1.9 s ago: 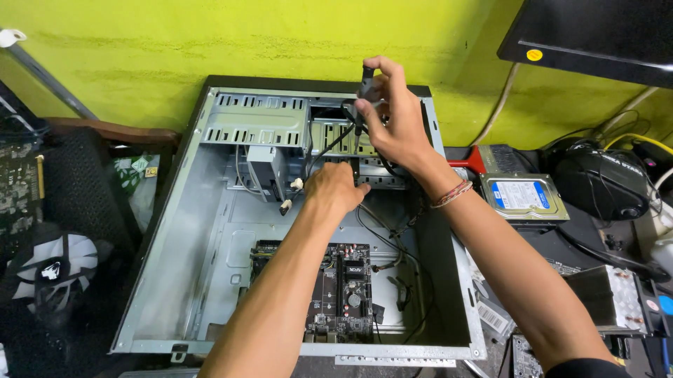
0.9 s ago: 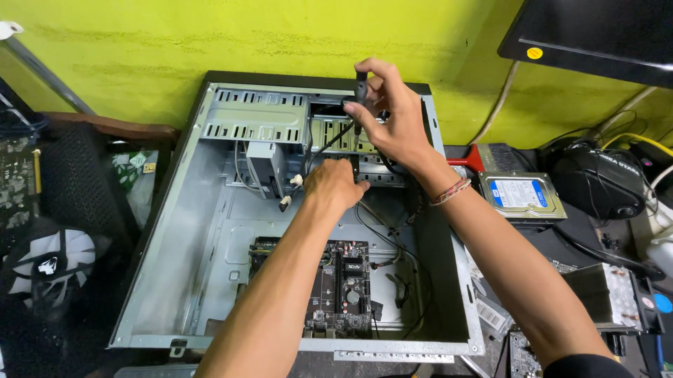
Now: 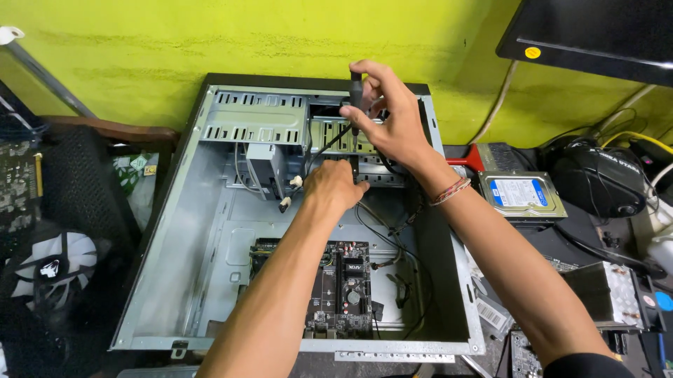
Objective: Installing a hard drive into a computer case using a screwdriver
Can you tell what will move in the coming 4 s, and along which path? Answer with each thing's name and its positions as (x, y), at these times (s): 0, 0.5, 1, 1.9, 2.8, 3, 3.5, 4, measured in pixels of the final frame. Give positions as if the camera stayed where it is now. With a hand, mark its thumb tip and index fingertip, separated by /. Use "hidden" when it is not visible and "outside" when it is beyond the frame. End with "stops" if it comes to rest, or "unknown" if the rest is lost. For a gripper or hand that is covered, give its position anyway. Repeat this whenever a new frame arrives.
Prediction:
dark gray screwdriver: (356, 101) (362, 99) (367, 99) stops
left hand: (369, 185)/(345, 186) (370, 185)/(345, 188) (370, 185)/(346, 187) (371, 186)/(345, 189) (350, 161)/(349, 153) (344, 157)/(348, 157) (346, 159)/(353, 157) (345, 159)/(357, 151)
right hand: (345, 107)/(355, 70) (352, 105)/(362, 70) (362, 101)/(372, 72) (369, 97)/(375, 70) (372, 100)/(371, 64) (355, 104)/(366, 69) (356, 106)/(371, 73) (360, 103)/(368, 70)

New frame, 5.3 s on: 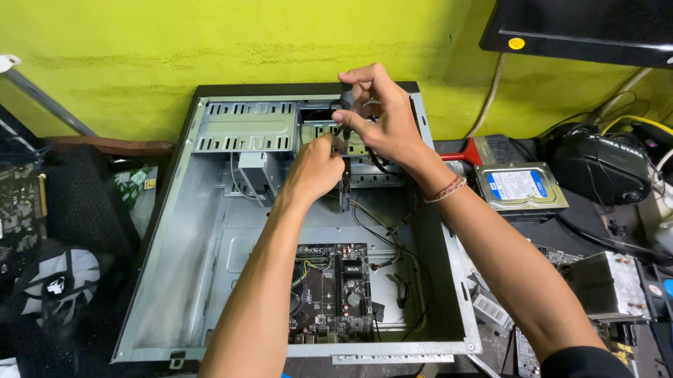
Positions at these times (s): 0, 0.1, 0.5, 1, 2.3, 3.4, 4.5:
dark gray screwdriver: (346, 107) (345, 103) (367, 93) (365, 93) (356, 99) (354, 107) (348, 106)
left hand: (334, 162)/(345, 153) (335, 163)/(345, 152) (349, 153)/(346, 153) (337, 157)/(347, 154) (358, 178)/(335, 151) stops
right hand: (334, 115)/(343, 80) (343, 109)/(344, 73) (372, 95)/(372, 61) (371, 96)/(372, 65) (358, 103)/(362, 69) (355, 113)/(359, 85) (353, 116)/(351, 81)

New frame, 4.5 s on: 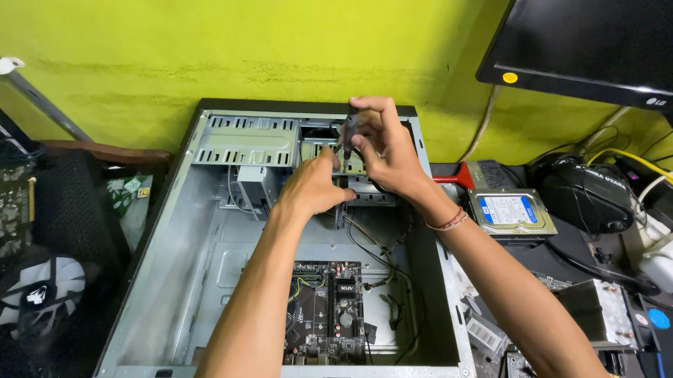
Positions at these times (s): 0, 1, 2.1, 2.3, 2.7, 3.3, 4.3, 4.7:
right hand: (354, 137)/(354, 105) (352, 138)/(356, 105) (352, 140)/(352, 107) (339, 144)/(350, 110) (341, 142)/(350, 107) (337, 144)/(348, 110) (342, 145)/(350, 109) (352, 138)/(351, 104)

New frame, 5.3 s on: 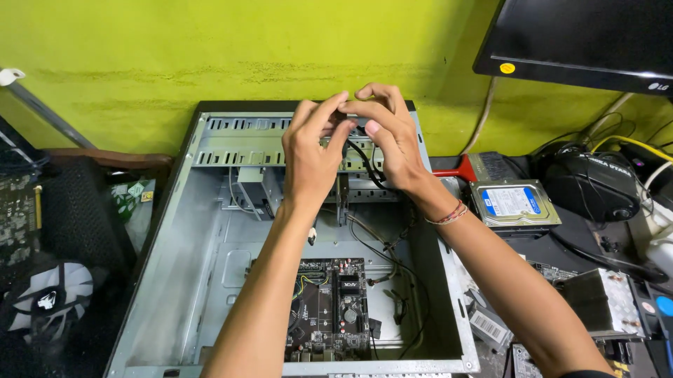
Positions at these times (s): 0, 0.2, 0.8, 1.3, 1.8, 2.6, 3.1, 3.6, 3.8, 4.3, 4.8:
dark gray screwdriver: (345, 118) (341, 120) (344, 128) (317, 117) (305, 117) (322, 126) (327, 128) (334, 128) (339, 127) (342, 128) (334, 127)
left hand: (346, 120)/(345, 91) (351, 121)/(350, 89) (353, 132)/(354, 84) (333, 115)/(310, 78) (322, 115)/(290, 83) (336, 129)/(315, 90) (340, 129)/(326, 88) (345, 131)/(340, 89) (348, 132)/(347, 84) (356, 130)/(356, 89) (350, 129)/(342, 91)
right hand: (373, 121)/(343, 103) (389, 111)/(382, 96) (373, 151)/(368, 144) (369, 141)/(365, 134) (341, 166)/(342, 165) (355, 161)/(351, 163) (355, 160)/(351, 164) (341, 160)/(347, 162) (341, 157)/(351, 161) (344, 159)/(359, 159) (344, 162)/(354, 163)

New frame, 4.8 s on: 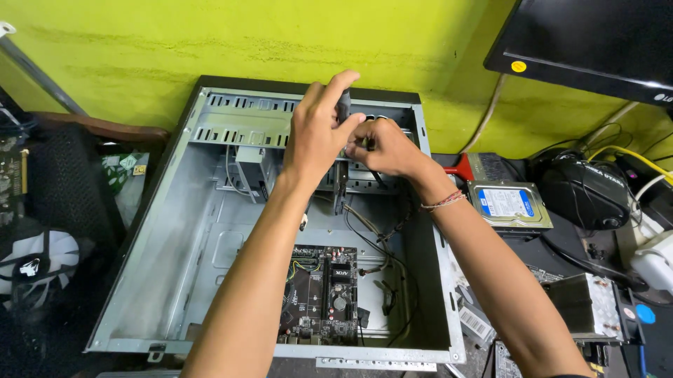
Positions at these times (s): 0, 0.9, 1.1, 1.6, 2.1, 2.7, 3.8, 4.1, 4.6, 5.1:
dark gray screwdriver: (344, 113) (343, 114) (350, 118) (340, 117) (358, 107) (370, 102) (359, 114) (346, 108) (360, 104) (353, 111)
left hand: (360, 117)/(357, 76) (355, 121)/(359, 74) (363, 120)/(372, 68) (358, 121)/(353, 73) (351, 125)/(345, 77) (349, 186)/(335, 181) (352, 194)/(332, 189) (329, 168)/(315, 167) (328, 150)/(329, 145) (327, 159)/(337, 155)
right hand: (349, 151)/(360, 153) (355, 148)/(358, 152) (360, 145)/(364, 150) (356, 147)/(356, 152) (356, 135)/(366, 145) (354, 136)/(353, 131) (343, 144)/(346, 134) (346, 142)/(359, 66) (348, 133)/(370, 69) (341, 139)/(360, 78)

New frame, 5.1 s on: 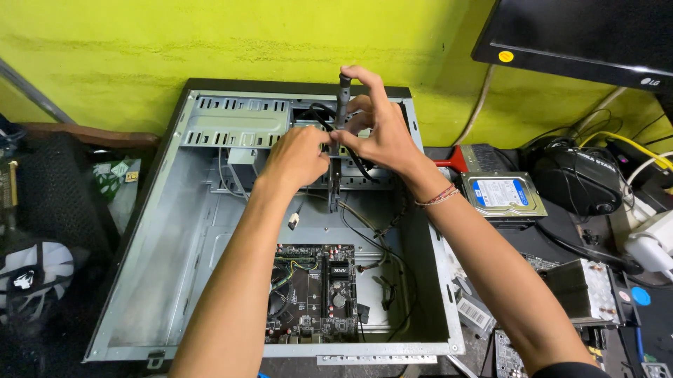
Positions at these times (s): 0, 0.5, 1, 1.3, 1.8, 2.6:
dark gray screwdriver: (342, 107) (346, 104) (347, 103) (346, 106) (351, 105) (450, 182)
left hand: (318, 157)/(329, 152) (316, 163)/(337, 151) (317, 160)/(337, 150) (318, 161)/(338, 150) (315, 161)/(338, 152) (422, 180)/(416, 171)
right hand: (331, 136)/(346, 74) (345, 115)/(348, 73) (346, 111)/(350, 72) (338, 114)/(348, 77) (363, 113)/(359, 70) (466, 189)/(473, 178)

